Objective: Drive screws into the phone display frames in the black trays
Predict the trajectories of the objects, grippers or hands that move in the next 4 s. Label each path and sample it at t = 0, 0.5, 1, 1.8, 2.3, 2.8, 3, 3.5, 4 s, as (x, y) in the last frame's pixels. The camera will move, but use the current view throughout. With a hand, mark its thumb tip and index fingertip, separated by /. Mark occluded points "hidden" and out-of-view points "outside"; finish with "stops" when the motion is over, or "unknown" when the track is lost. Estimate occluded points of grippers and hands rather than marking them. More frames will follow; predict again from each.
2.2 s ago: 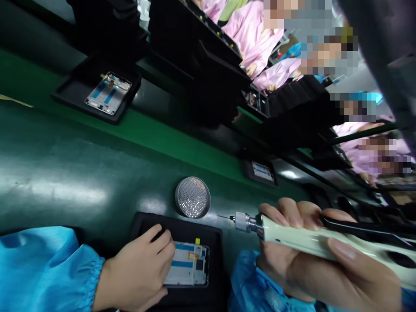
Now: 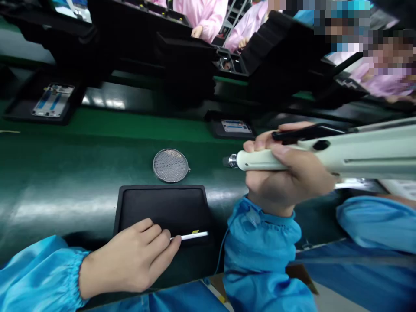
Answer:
white electric screwdriver: (344, 153) (396, 166) outside (396, 160) (383, 158) (380, 158) (377, 159) (368, 155) (364, 149)
phone display frame with blue strips: (179, 237) (181, 242) (180, 238) (179, 233) (179, 236) (179, 237) (178, 236) (176, 231) (158, 216)
left hand: (164, 252)/(178, 238) (170, 255)/(185, 241) (173, 251)/(188, 238) (175, 242)/(189, 233) (176, 247)/(191, 235) (176, 248)/(187, 238) (174, 247)/(185, 236) (169, 238)/(180, 231) (153, 190)/(153, 190)
right hand: (277, 150)/(286, 132) (317, 150)/(321, 140) (316, 154)/(339, 143) (295, 149)/(308, 140) (286, 148)/(300, 141) (286, 147)/(301, 140) (285, 148)/(300, 140) (281, 146)/(294, 140) (287, 140)/(303, 137)

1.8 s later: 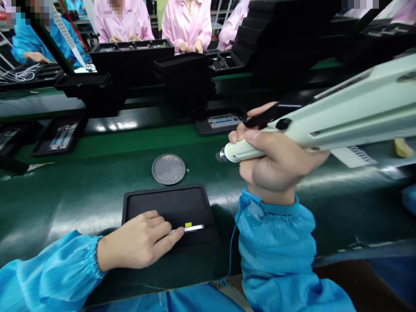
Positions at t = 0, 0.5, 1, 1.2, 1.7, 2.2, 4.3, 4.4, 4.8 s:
white electric screwdriver: (332, 121) (319, 122) (319, 123) (318, 123) (313, 122) (314, 116) (301, 99) (266, 109) (189, 132)
black tray: (169, 220) (169, 220) (169, 220) (169, 220) (169, 220) (167, 223) (127, 132) stops
phone display frame with blue strips: (176, 231) (176, 233) (175, 235) (175, 233) (174, 229) (165, 219) (128, 130) stops
black tray: (221, 122) (221, 122) (221, 122) (221, 122) (221, 122) (221, 122) hidden hidden (168, 228)
phone display frame with blue strips: (224, 120) (224, 120) (224, 120) (224, 120) (224, 120) (224, 120) hidden hidden (166, 229)
left hand: (169, 238)/(184, 229) (170, 242)/(187, 231) (169, 243)/(182, 234) (166, 241)/(179, 232) (163, 234)/(175, 228) (154, 194)/(156, 194) unknown
right hand: (248, 132)/(253, 121) (241, 133)/(248, 123) (242, 132)/(248, 122) (242, 132)/(248, 123) (240, 132)/(247, 123) (246, 125)/(259, 119) (248, 109)/(264, 103) (228, 116)/(241, 107) (161, 144)/(167, 134)

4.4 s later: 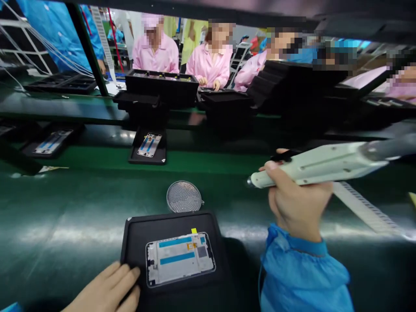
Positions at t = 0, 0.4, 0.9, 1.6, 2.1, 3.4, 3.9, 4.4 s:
white electric screwdriver: (312, 166) (227, 171) (194, 178) (242, 173) (294, 221) (210, 233) (204, 238) hidden
right hand: (266, 162)/(280, 156) (191, 175)/(197, 165) (172, 183)/(175, 174) (207, 178)/(210, 166) (249, 210)/(247, 196) (193, 233)/(191, 219) (190, 235)/(189, 228) unknown

